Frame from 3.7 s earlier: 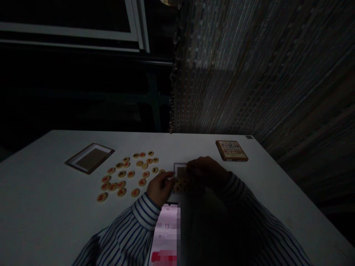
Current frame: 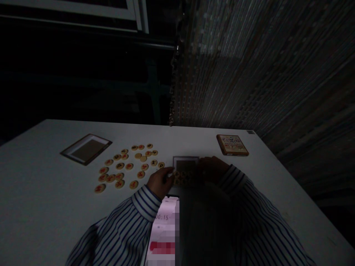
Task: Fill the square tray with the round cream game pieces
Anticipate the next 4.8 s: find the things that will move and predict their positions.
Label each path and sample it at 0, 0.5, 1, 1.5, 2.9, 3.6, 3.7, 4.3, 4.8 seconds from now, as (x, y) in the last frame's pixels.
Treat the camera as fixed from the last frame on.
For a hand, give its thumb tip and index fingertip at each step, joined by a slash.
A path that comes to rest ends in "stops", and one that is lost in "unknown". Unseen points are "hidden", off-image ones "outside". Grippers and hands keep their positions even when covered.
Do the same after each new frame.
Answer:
left hand: (173, 176)/(174, 169) (172, 176)/(174, 169) (173, 176)/(174, 169) (173, 176)/(174, 169) (172, 174)/(173, 168) (166, 177)/(168, 170) (164, 181)/(166, 173) (156, 191)/(160, 186) (147, 194)/(154, 186)
right hand: (199, 174)/(195, 169) (198, 181)/(196, 176) (196, 183)/(197, 179) (196, 182)/(197, 178) (202, 164)/(198, 161) (205, 160)/(200, 157) (205, 160)/(200, 157) (198, 165)/(194, 162) (190, 161)/(186, 159)

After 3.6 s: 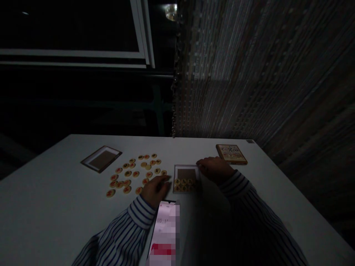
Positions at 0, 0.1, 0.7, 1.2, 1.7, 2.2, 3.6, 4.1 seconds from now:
round cream game piece: (133, 160) (133, 160) (133, 160) (133, 160) (133, 160) (133, 160) (134, 156) (137, 153)
left hand: (167, 183)/(169, 177) (165, 187)/(168, 180) (158, 196)/(162, 192) (150, 197)/(156, 190) (126, 177)/(129, 173) (126, 162)/(124, 158) (135, 156)/(133, 157) (138, 152)/(137, 152)
right hand: (201, 167)/(198, 165) (201, 167)/(198, 165) (195, 172)/(192, 169) (188, 168)/(185, 167) (174, 162)/(172, 161) (152, 154)/(151, 154) (146, 152)/(145, 151) (152, 149)/(150, 147)

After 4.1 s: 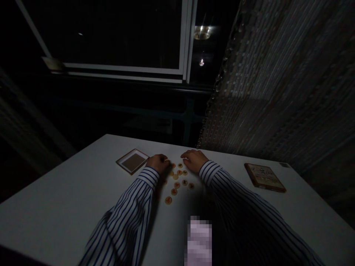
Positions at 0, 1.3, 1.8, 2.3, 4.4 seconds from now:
round cream game piece: (168, 161) (190, 170) (196, 176) (202, 180) hidden
left hand: (169, 161)/(166, 160) (193, 172)/(190, 167) (198, 178)/(197, 171) (203, 182)/(203, 175) (210, 189)/(209, 185)
right hand: (185, 160)/(181, 157) (210, 169)/(205, 165) (216, 175)/(210, 171) (219, 180)/(214, 176) (216, 191)/(211, 186)

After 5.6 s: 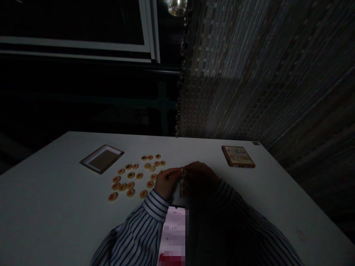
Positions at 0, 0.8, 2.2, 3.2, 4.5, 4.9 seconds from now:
left hand: (182, 172)/(182, 170) (179, 178)/(181, 173) (177, 181)/(182, 175) stops

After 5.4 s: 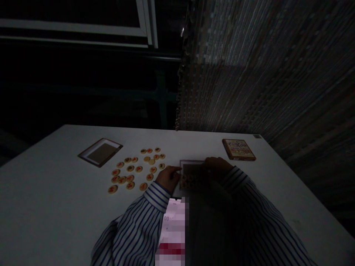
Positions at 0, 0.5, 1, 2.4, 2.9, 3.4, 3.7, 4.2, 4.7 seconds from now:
left hand: (177, 175)/(181, 169) (177, 175)/(182, 169) (177, 174)/(181, 168) (173, 182)/(177, 178) (150, 187)/(155, 181) (161, 174)/(163, 168) (170, 167)/(173, 160) (171, 172)/(172, 164) (170, 172)/(172, 164)
right hand: (205, 171)/(204, 170) (207, 164)/(204, 160) (207, 163)/(203, 159) (202, 165)/(198, 163) (192, 167)/(188, 164) (187, 165)/(183, 162) (189, 163)/(185, 161) (193, 165)/(189, 162) (194, 166)/(190, 162)

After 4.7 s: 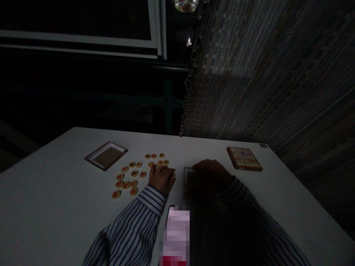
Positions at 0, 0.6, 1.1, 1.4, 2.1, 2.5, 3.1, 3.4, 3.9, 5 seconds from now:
round cream game piece: (174, 174) (176, 174) (179, 173) (185, 177) hidden hidden hidden hidden hidden hidden
left hand: (174, 179)/(176, 171) (175, 177)/(177, 170) (179, 177)/(179, 167) (183, 181)/(184, 171) (185, 183)/(185, 172) (182, 176)/(184, 172) stops
right hand: (198, 174)/(195, 170) (198, 174)/(195, 171) (198, 176)/(195, 172) (194, 177)/(190, 174) (190, 178)/(188, 175) stops

